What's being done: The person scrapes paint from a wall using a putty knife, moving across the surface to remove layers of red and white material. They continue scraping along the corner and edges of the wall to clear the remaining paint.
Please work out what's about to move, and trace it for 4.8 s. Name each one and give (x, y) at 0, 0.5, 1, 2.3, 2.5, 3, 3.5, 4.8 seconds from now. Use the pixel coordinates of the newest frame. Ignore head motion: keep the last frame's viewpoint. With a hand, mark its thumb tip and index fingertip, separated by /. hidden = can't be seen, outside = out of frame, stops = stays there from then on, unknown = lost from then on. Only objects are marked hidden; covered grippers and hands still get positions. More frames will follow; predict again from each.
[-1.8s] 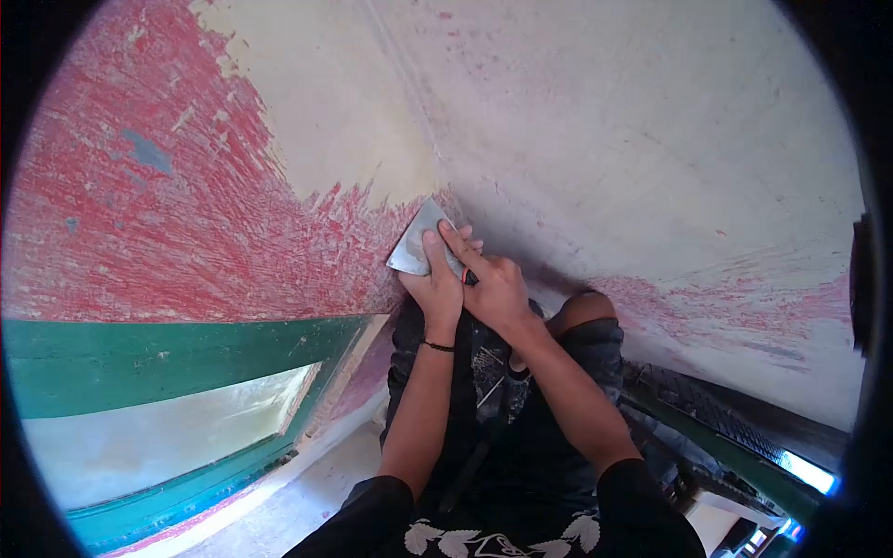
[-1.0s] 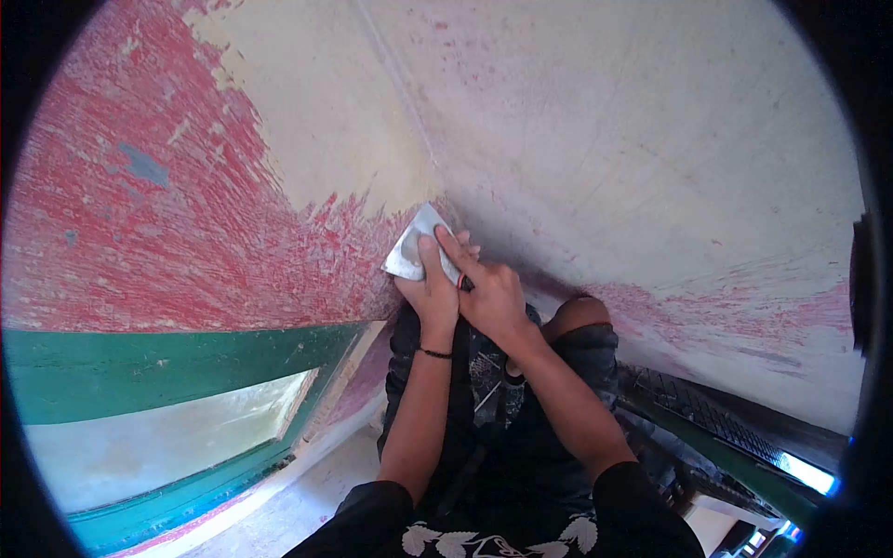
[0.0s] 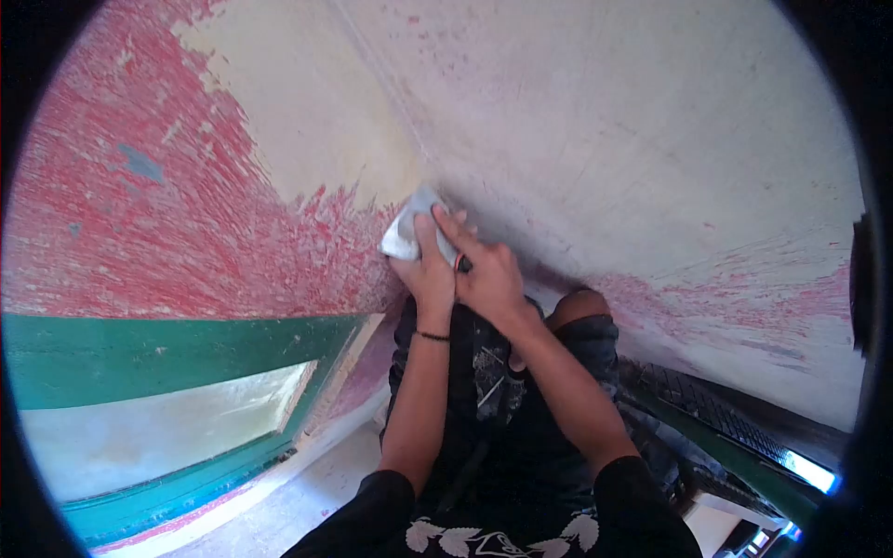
metal putty knife with black and red handle: (424, 233) (429, 249) (433, 258) (425, 240) (424, 242) (422, 235) (425, 220) (429, 235)
left hand: (424, 214)/(432, 207) (430, 241)/(433, 225) (426, 241)/(441, 223) (432, 226)/(436, 211) (430, 226)/(434, 212) (428, 222)/(431, 208) (435, 218)/(444, 208) (435, 218)/(436, 207)
right hand: (455, 264)/(438, 209) (463, 279)/(446, 227) (457, 287)/(463, 253) (464, 284)/(452, 237) (462, 285)/(451, 238) (460, 283)/(450, 232) (470, 278)/(449, 219) (470, 277)/(451, 222)

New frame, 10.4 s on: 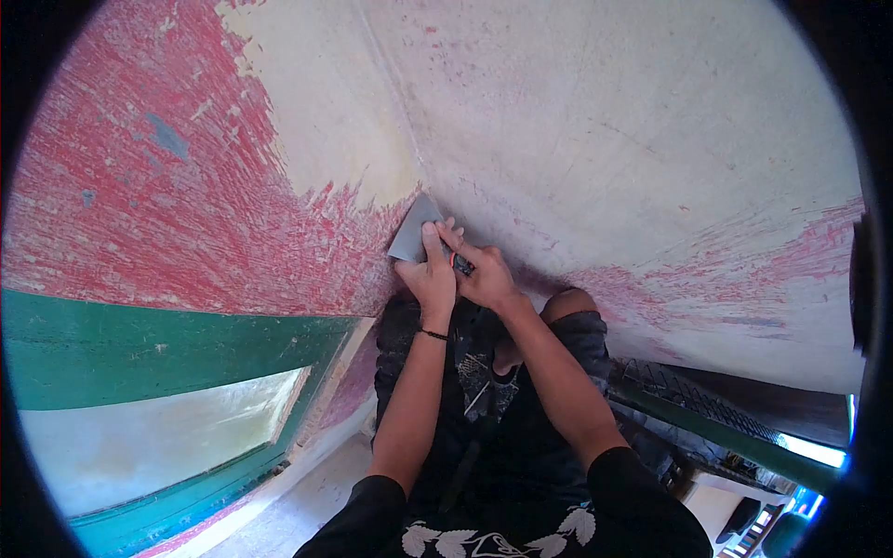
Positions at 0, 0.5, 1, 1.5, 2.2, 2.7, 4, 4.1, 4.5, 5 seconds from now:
metal putty knife with black and red handle: (424, 236) (419, 231) (417, 226) (417, 226) (416, 221) (415, 219) (407, 235) (412, 226) stops
left hand: (429, 223)/(435, 217) (425, 215)/(428, 210) (426, 219)/(428, 217) (423, 212)/(425, 211) (419, 207)/(429, 207) (421, 208)/(425, 206) (415, 214)/(416, 211) (417, 210)/(417, 208) (420, 214)/(418, 212) (423, 208)/(425, 207)

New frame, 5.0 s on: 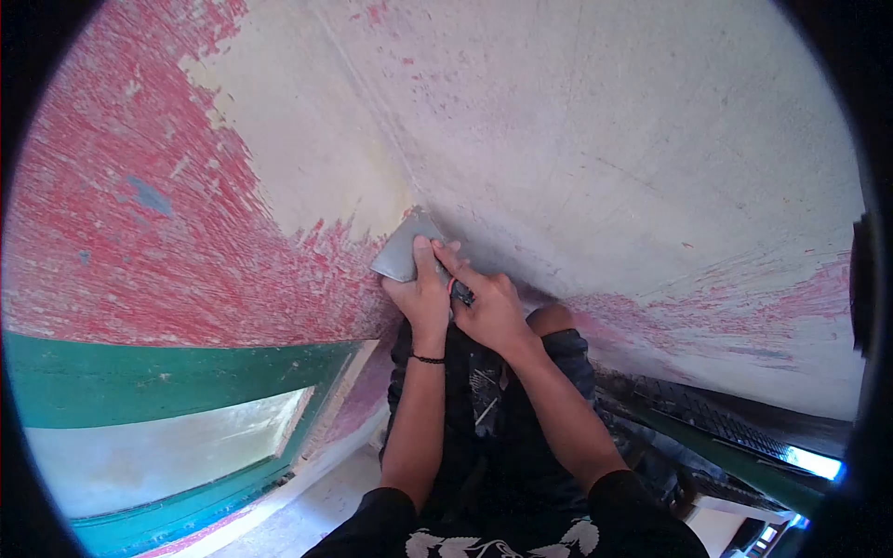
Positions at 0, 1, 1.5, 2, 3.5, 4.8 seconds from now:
metal putty knife with black and red handle: (416, 255) (410, 256) (409, 253) (406, 268) (462, 273) (442, 280)
left hand: (421, 236)/(424, 234) (415, 244)/(421, 241) (414, 235)/(421, 234) (410, 251)/(413, 249) (364, 452)/(364, 386) (356, 391)/(378, 363)
right hand: (457, 298)/(438, 245) (446, 299)/(430, 249) (446, 301)/(431, 247) (444, 312)/(427, 257) (485, 326)/(488, 288) (459, 340)/(475, 310)

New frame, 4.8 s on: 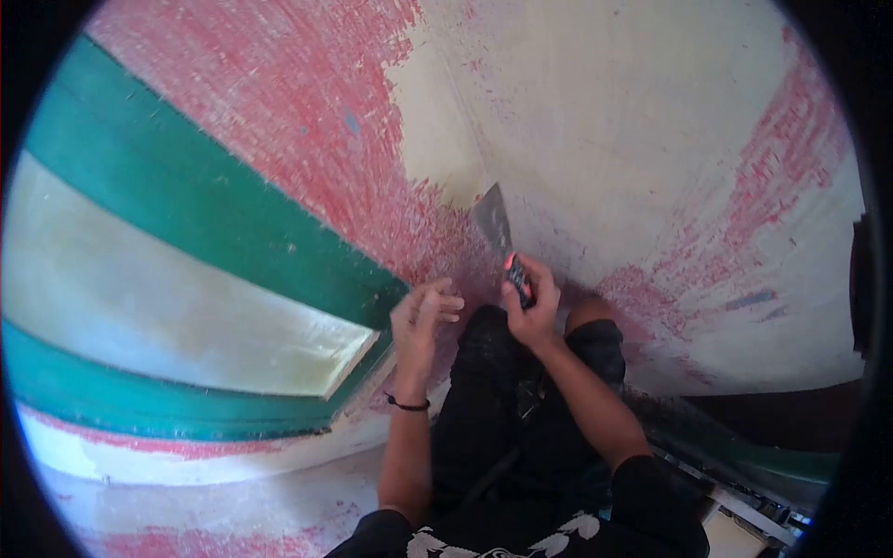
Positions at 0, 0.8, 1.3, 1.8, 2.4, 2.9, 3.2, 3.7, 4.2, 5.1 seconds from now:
metal putty knife with black and red handle: (500, 234) (436, 215) (430, 230) (433, 225) (431, 216) (434, 209) (435, 210) (431, 225) (438, 181) (431, 228)
left hand: (432, 291)/(448, 285) (442, 202)/(459, 197) (439, 217)/(459, 222) (440, 214)/(460, 221) (439, 203)/(459, 209) (443, 194)/(461, 204) (439, 200)/(455, 206) (436, 211)/(452, 218) (442, 171)/(462, 185) (437, 212)/(454, 226)
right hand: (508, 282)/(521, 259) (470, 259)/(460, 220) (468, 275)/(458, 234) (471, 276)/(461, 235) (468, 268)/(459, 228) (475, 261)/(464, 219) (471, 263)/(467, 222) (477, 279)/(473, 242) (481, 244)/(481, 209) (468, 280)/(467, 247)

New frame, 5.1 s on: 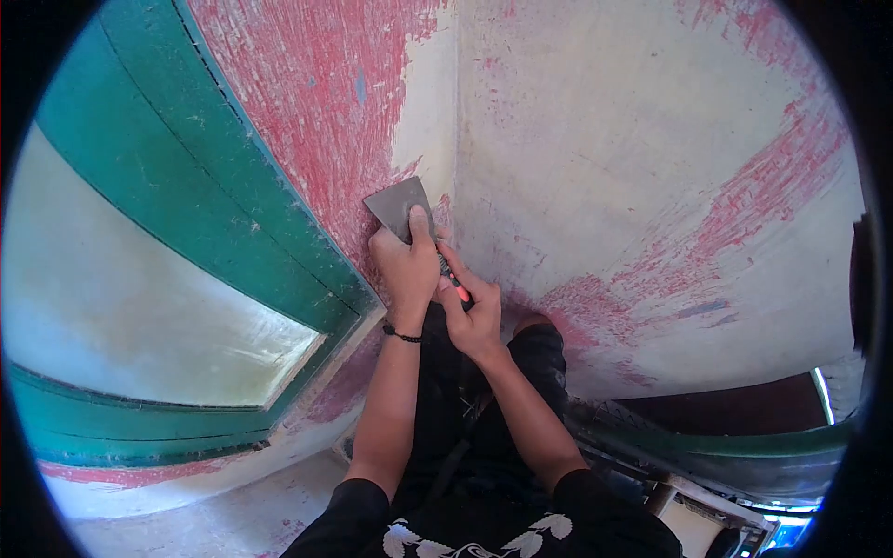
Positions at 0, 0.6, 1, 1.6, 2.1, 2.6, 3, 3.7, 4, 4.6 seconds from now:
metal putty knife with black and red handle: (409, 222) (410, 230) (423, 218) (442, 172) (432, 173) (425, 195) (425, 205) (431, 175) (422, 211) (422, 207)
left hand: (419, 206)/(431, 223) (416, 218)/(417, 226) (430, 206)/(440, 216) (456, 162)/(456, 171) (442, 158)/(453, 165) (434, 184)/(448, 195) (434, 193)/(449, 209) (442, 163)/(453, 182) (432, 200)/(440, 216) (426, 192)/(430, 208)
right hand: (444, 281)/(445, 246) (443, 291)/(445, 255) (457, 278)/(457, 245) (471, 234)/(475, 198) (464, 240)/(462, 203) (462, 251)/(460, 214) (460, 258)/(459, 223) (470, 238)/(468, 200) (460, 269)/(458, 228) (458, 265)/(458, 226)

